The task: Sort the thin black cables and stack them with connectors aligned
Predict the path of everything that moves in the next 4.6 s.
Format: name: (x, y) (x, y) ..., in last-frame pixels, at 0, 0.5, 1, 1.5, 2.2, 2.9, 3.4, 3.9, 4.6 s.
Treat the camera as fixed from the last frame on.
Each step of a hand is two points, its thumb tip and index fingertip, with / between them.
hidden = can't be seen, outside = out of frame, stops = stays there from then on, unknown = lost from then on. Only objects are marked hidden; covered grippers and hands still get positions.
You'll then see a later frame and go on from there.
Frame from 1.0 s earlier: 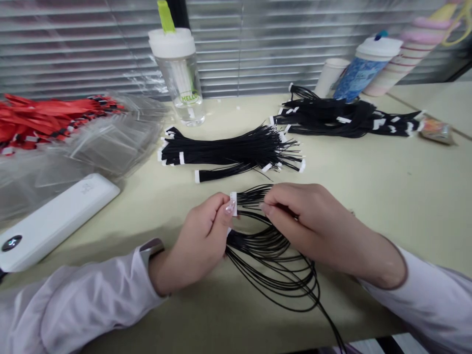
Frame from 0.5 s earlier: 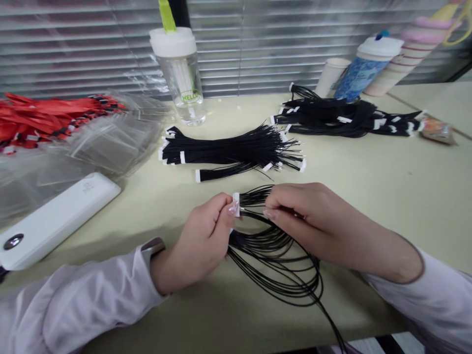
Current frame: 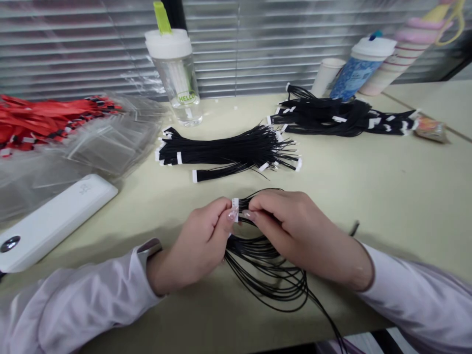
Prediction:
black cable harness with white connectors: (262, 252) (267, 223) (265, 216) (264, 213) (268, 213) (268, 216) (274, 243) (273, 255) (272, 259)
left hand: (234, 210)/(228, 230) (221, 186)/(223, 208) (218, 187)/(221, 208) (215, 185)/(218, 208) (216, 191)/(216, 216) (218, 184)/(223, 205) (232, 203)/(228, 225) (234, 207)/(230, 231) (241, 207)/(233, 229)
right hand: (254, 213)/(255, 223) (286, 225)/(322, 234) (252, 237)/(275, 250) (256, 237)/(273, 254) (245, 241)/(258, 258) unknown

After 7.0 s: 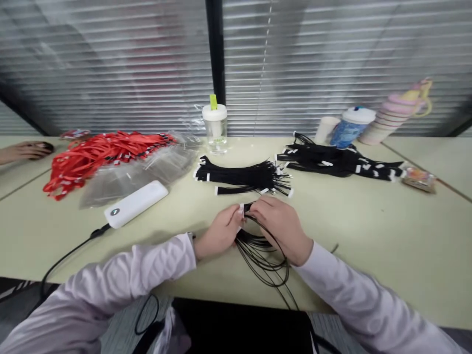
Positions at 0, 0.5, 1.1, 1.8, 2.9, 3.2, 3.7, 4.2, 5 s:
right hand: (254, 211)/(253, 217) (254, 214)/(252, 222) (249, 211)/(253, 223) (249, 211)/(250, 220) (263, 215)/(259, 218) (259, 215)/(256, 220) (263, 224)/(253, 222) (264, 224)/(253, 222) (249, 213)/(248, 221)

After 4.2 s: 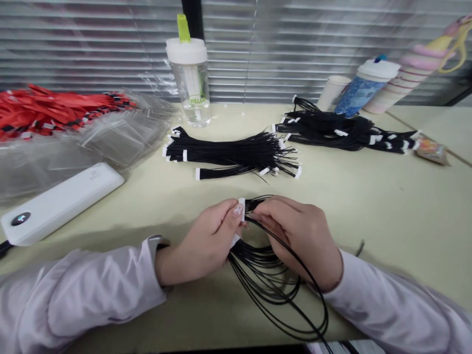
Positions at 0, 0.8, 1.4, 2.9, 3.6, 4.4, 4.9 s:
black cable harness with white connectors: (267, 261) (268, 255) (265, 253) (271, 257) (269, 253) stops
left hand: (243, 208)/(237, 230) (242, 203)/(237, 224) (241, 203)/(236, 224) (237, 206)/(232, 229) (236, 211)/(232, 231) stops
right hand: (271, 222)/(256, 221) (250, 208)/(247, 220) (244, 202)/(249, 217) (249, 210)/(246, 227) (254, 214)/(245, 224) (253, 218)/(245, 222) (252, 218)/(242, 225)

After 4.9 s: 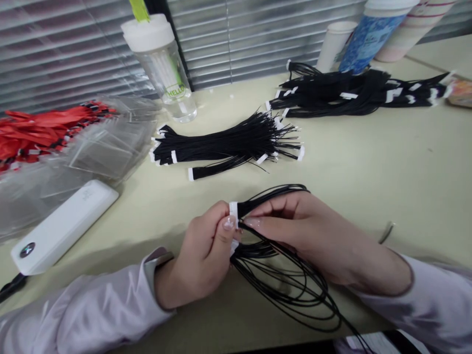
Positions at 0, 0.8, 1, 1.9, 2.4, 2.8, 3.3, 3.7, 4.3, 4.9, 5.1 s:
left hand: (233, 218)/(233, 238) (235, 220)/(233, 240) (236, 221)/(236, 241) (236, 221)/(236, 240) (235, 217)/(236, 237) (237, 218)/(236, 238) (233, 213)/(237, 233) (229, 210)/(233, 231) (233, 213)/(235, 232) (232, 206)/(235, 227) (233, 205)/(236, 227)
right hand: (247, 223)/(238, 231) (247, 223)/(242, 233) (250, 224)/(243, 236) (251, 224)/(244, 229) (248, 219)/(242, 233) (248, 217)/(245, 234) (251, 216)/(242, 226) (246, 219)/(233, 217) (244, 212)/(240, 224) (243, 208)/(243, 223) (243, 208)/(243, 222)

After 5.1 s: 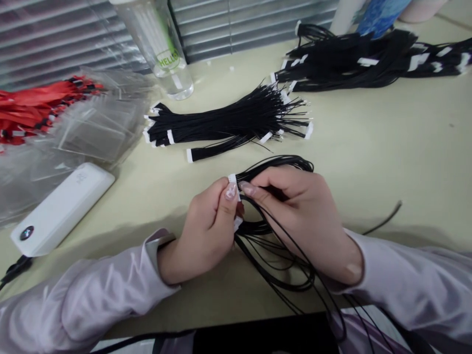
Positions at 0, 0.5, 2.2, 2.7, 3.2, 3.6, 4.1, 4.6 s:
black cable harness with white connectors: (271, 234) (276, 230) (114, 191) (61, 163) (10, 137) stops
black cable harness with white connectors: hidden hidden hidden hidden hidden hidden (213, 111) (213, 63)
left hand: (237, 184)/(240, 208) (230, 176)/(233, 202) unknown
right hand: (247, 187)/(248, 203) (244, 181)/(242, 196) (257, 177)/(250, 152) (290, 152)/(276, 141) (256, 106)/(262, 84) (263, 106)/(268, 106) (268, 99)/(271, 98) (282, 49)/(282, 25)

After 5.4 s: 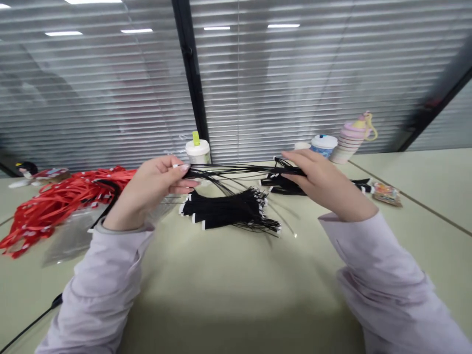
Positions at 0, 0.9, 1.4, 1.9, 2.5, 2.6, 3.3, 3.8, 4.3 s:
black cable harness with white connectors: (240, 171) (259, 187) (232, 176) (223, 192) (246, 202) (249, 203) (289, 178) (283, 216) (312, 147)
left hand: (193, 169)/(185, 170) (204, 173)/(204, 172) (191, 166)/(191, 166) (186, 171)/(189, 165) (203, 185)/(203, 177) (208, 197)/(210, 183) (198, 215)/(211, 189) (196, 207)/(202, 199) (186, 199)/(201, 195)
right hand: (285, 177)/(280, 155) (327, 216)/(338, 208) (281, 193)/(279, 195) (274, 236)/(263, 236) (310, 236)/(326, 248) (310, 235)/(331, 245) (371, 225)/(360, 229) (384, 279)/(361, 276) (418, 55)/(364, 61)

